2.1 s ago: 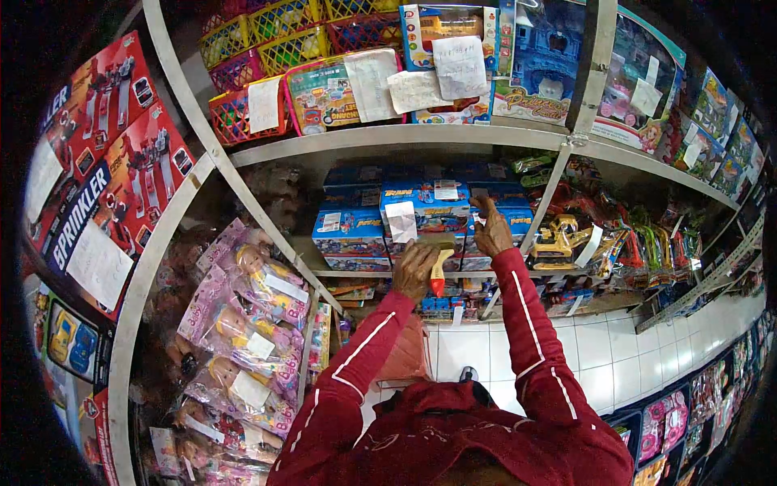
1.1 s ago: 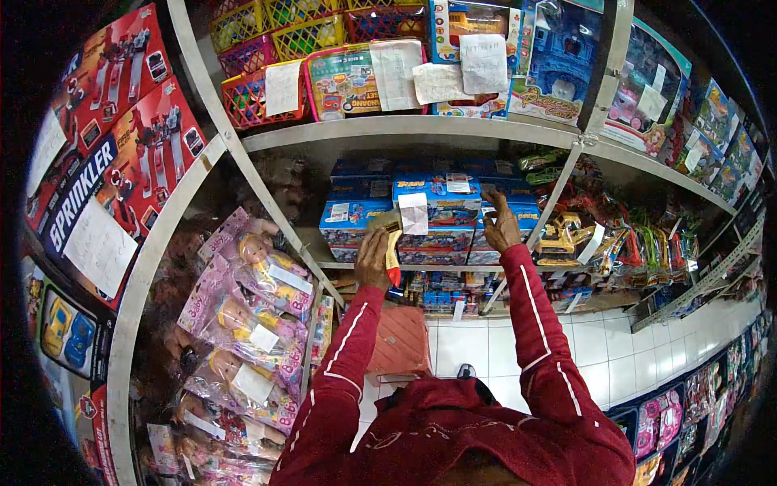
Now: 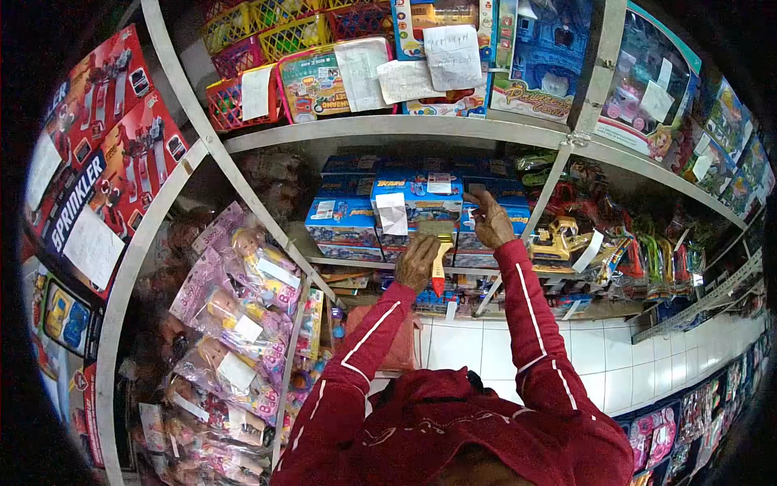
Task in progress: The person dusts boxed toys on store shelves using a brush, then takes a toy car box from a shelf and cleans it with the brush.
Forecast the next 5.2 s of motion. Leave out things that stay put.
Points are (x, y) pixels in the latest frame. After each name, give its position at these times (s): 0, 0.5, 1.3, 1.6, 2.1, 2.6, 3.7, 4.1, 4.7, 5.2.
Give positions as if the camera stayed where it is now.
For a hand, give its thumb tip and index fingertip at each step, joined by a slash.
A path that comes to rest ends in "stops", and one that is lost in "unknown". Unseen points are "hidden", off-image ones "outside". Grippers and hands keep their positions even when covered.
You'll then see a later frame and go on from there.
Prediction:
paintbrush with red-tipped wooden handle: (439, 253) (426, 244) (433, 208) (404, 165) (489, 177) (432, 226) (469, 254) (458, 242) (455, 248) (458, 249)
left hand: (431, 255)/(437, 241) (419, 249)/(424, 232) (420, 221)/(419, 200) (364, 229)/(351, 200) (376, 231)/(377, 193) (373, 229)/(376, 194) (377, 193)/(371, 187) (366, 180)/(368, 192) (345, 187)/(337, 194) (341, 216)/(319, 209)
right hand: (482, 216)/(474, 193) (480, 215)/(476, 194) (441, 216)/(440, 208) (421, 157)/(424, 164) (504, 171)/(510, 176) (447, 247)/(449, 235) (473, 210)/(470, 207) (456, 206)/(456, 205) (456, 202)/(459, 195) (455, 194)/(462, 202)

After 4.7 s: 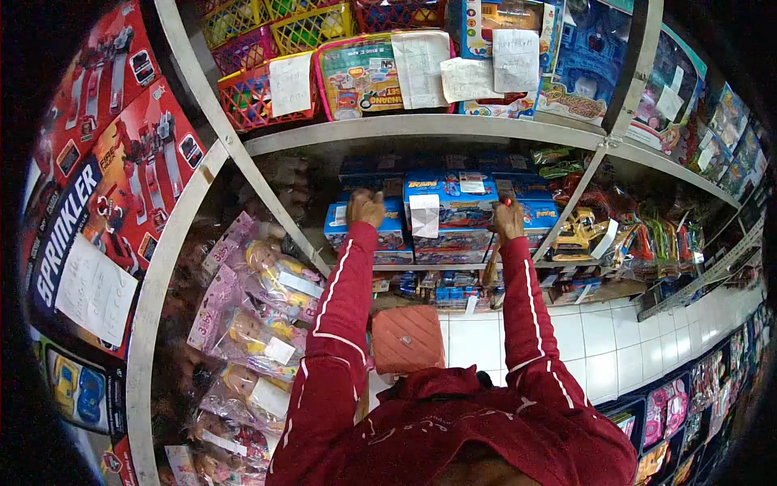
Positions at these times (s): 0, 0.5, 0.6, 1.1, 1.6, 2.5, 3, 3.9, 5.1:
paintbrush with red-tipped wooden handle: (497, 245) (499, 246) (500, 247) (503, 247) (544, 236) (540, 254) (545, 253) (453, 249) (416, 181)
blue toy car box with hanging paper tag: (450, 200) (450, 200) (450, 200) (458, 201) (508, 188) (520, 196) stops
left hand: (378, 189)/(366, 197) (363, 219)/(339, 213) (370, 222)/(348, 217) (417, 178)/(411, 194) (468, 172)/(458, 179) (480, 180)/(472, 196) (483, 182)/(479, 194) (354, 211)/(346, 206) (350, 250)/(329, 219)
right hand: (496, 200)/(496, 193) (494, 193)/(498, 200) (496, 193)/(500, 202) (505, 192)/(504, 209) (554, 187)/(548, 205) (556, 203)/(560, 202) (558, 204)/(555, 208) (502, 230)/(469, 242) (417, 187)/(422, 179)

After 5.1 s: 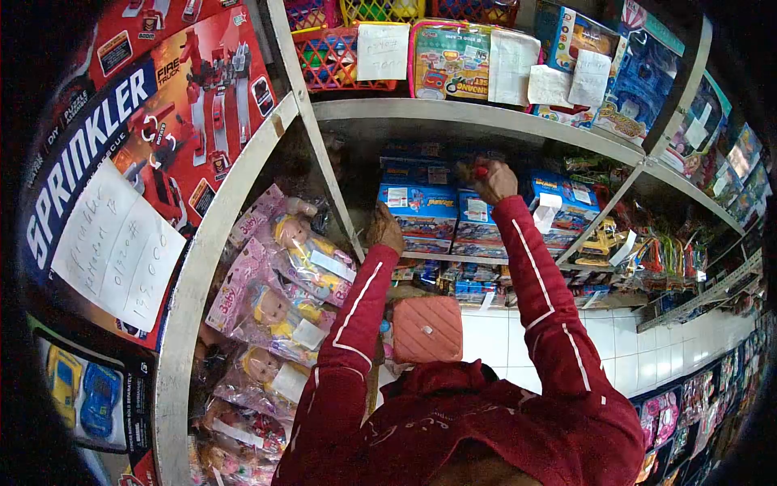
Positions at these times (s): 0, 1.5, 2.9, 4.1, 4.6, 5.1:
paintbrush with red-tipped wooden handle: (471, 171) (407, 248) (476, 203) (504, 255) (518, 269) (543, 272)
left hand: (395, 233)/(377, 200) (380, 217)/(380, 214) (445, 238)/(449, 215) (446, 236)/(463, 217) (447, 237)/(463, 215) (452, 240)/(463, 214)
right hand: (473, 177)/(477, 170) (409, 280)/(400, 270) (482, 213)/(476, 206) (501, 287)/(499, 278) (519, 294)/(514, 287) (546, 293)/(542, 288)

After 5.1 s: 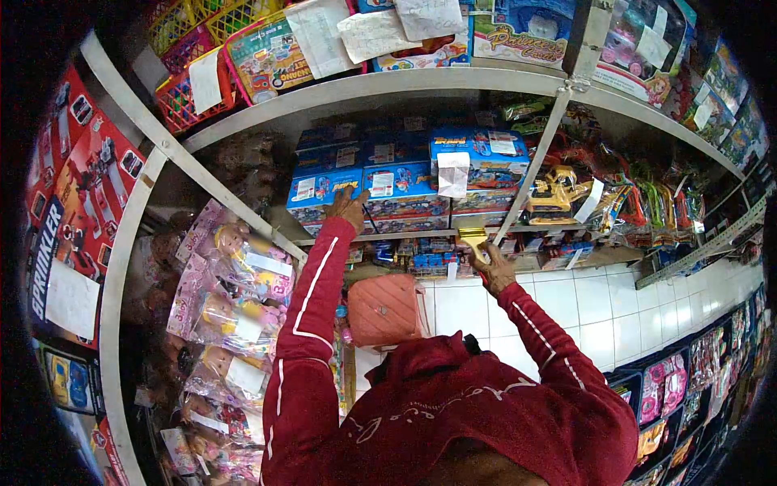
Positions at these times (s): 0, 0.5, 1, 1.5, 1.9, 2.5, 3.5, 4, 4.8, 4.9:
paintbrush with red-tipped wooden handle: (474, 242) (493, 247) (485, 243) (539, 240) (533, 239) (481, 259) (413, 242) (386, 235) (360, 260) (341, 256)
left hand: (356, 223)/(366, 193) (359, 223)/(366, 192) (364, 223)/(366, 193) (370, 225)/(363, 195) (390, 229)/(384, 196) (422, 309)/(422, 303) (377, 368)/(375, 370) (378, 376)/(376, 377) (370, 388)/(370, 387) (369, 390)/(370, 388)
right hand: (480, 266)/(474, 260) (496, 271)/(491, 263) (490, 270)/(485, 266) (535, 255)/(541, 245) (546, 253)/(542, 249) (503, 270)/(492, 264) (412, 274)/(404, 267) (383, 269)/(378, 260) (356, 283)/(351, 276) (342, 283)/(337, 277)

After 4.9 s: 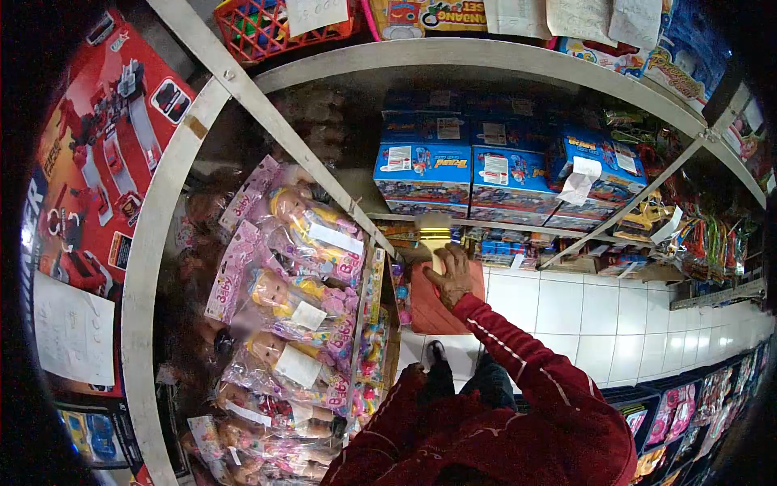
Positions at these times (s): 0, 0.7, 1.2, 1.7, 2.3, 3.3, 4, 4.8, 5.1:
paintbrush with red-tipped wooden handle: (435, 243) (408, 239) (405, 148) (500, 138) (440, 150) (395, 218) (434, 224) (516, 179) (507, 142)
left hand: (424, 381)/(426, 379) (421, 380)/(424, 375) (426, 346)/(427, 338) (404, 222)/(402, 200) (396, 206)/(376, 180) (389, 182)/(399, 166) (396, 184)/(399, 176) (434, 201)/(441, 170) (467, 213)/(477, 184)
right hand: (432, 274)/(428, 268) (408, 254)/(409, 244) (414, 139)/(418, 139) (494, 125)/(507, 130) (438, 141)/(450, 141) (390, 226)/(393, 212) (417, 238)/(425, 226) (512, 188)/(520, 177) (497, 147)/(503, 137)

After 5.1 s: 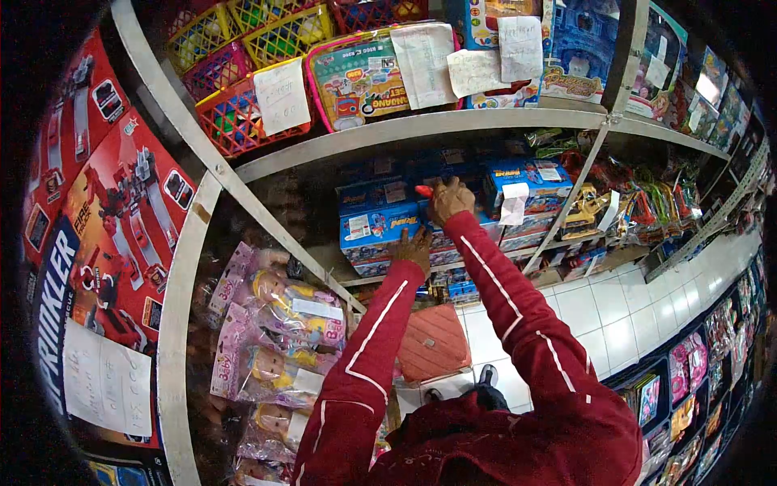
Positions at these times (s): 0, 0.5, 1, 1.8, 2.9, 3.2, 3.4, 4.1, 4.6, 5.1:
paintbrush with red-tipped wooden handle: (444, 191) (452, 196) (506, 256) (436, 263) (384, 274) (358, 292) (375, 286) (542, 263) (502, 255) (442, 193)
right hand: (437, 198)/(441, 188) (439, 195)/(440, 188) (508, 262)/(509, 257) (434, 272)/(440, 264) (394, 314)/(389, 304) (396, 322)/(390, 312) (401, 312)/(394, 301) (534, 273)/(540, 267) (503, 273)/(505, 261) (433, 198)/(434, 185)

